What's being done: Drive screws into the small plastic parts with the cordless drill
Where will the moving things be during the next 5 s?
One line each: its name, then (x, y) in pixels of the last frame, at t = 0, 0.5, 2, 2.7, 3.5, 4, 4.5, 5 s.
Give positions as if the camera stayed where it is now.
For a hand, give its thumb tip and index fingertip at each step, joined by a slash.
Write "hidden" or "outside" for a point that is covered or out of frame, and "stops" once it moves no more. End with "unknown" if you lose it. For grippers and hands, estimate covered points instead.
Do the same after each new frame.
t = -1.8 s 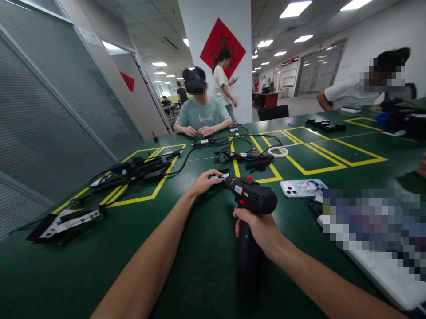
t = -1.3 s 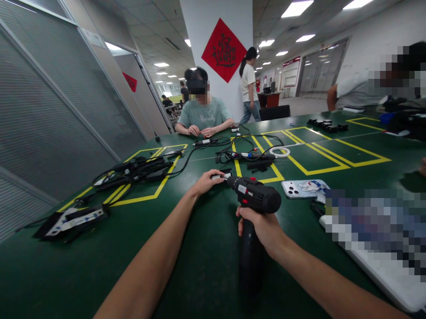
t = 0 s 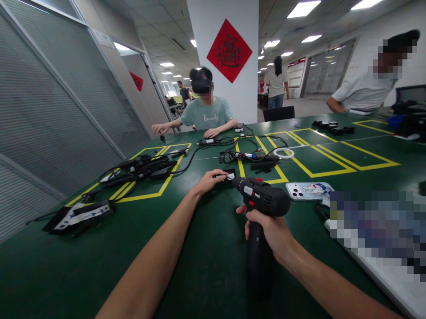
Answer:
right hand: (248, 213)/(240, 210) (246, 217)/(240, 216) stops

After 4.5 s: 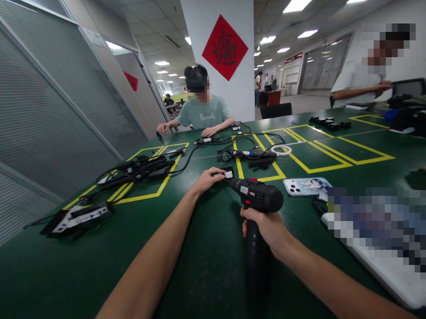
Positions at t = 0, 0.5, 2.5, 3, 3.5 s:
black cordless drill: (258, 207) (256, 209) (247, 239) stops
black plastic holder: (227, 169) (225, 170) (218, 171) (226, 171) (222, 182)
white plastic part: (227, 175) (225, 175) (215, 177) (225, 176) (225, 176)
left hand: (224, 177)/(226, 172) (224, 178)/(226, 173) (251, 194)/(255, 177) (222, 180)/(227, 172) (228, 185)/(225, 171)
right hand: (243, 212)/(240, 214) (243, 213)/(240, 215) (248, 162)/(236, 171) (244, 176)/(239, 176) (232, 177)/(231, 173)

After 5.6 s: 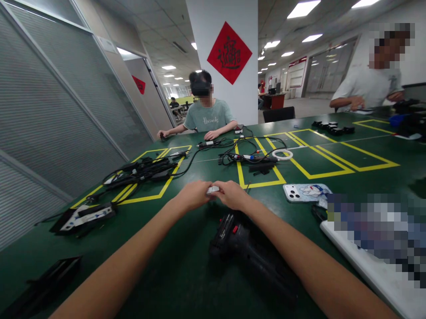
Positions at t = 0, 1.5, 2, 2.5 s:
white plastic part: (213, 190) hidden hidden (35, 280)
right hand: (214, 194)/(212, 189) (216, 192)/(217, 192) (223, 190)/(217, 190) (229, 187)/(220, 172)

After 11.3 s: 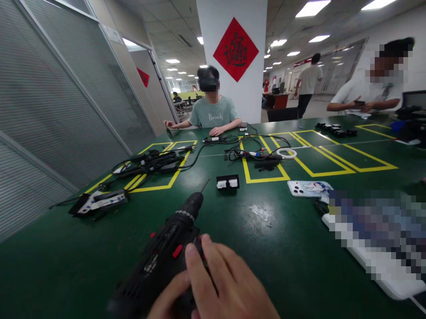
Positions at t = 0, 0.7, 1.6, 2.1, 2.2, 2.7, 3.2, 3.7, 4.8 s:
black cordless drill: (170, 257) (180, 204) (188, 209) (192, 211) (192, 214) (193, 215) (190, 215) (190, 215) (194, 213)
right hand: (199, 282)/(193, 237) (229, 182)/(232, 170) (229, 183)/(228, 177) stops

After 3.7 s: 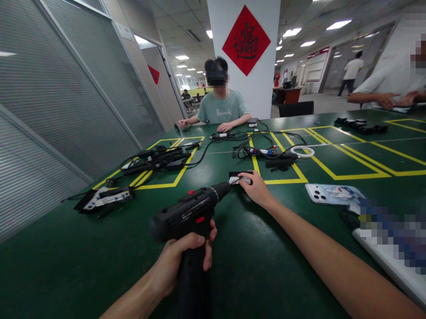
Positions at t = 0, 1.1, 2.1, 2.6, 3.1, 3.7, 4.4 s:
black cordless drill: (192, 227) (197, 224) (199, 221) stops
left hand: (204, 237)/(215, 225) (210, 233)/(220, 221) (214, 228)/(220, 221) stops

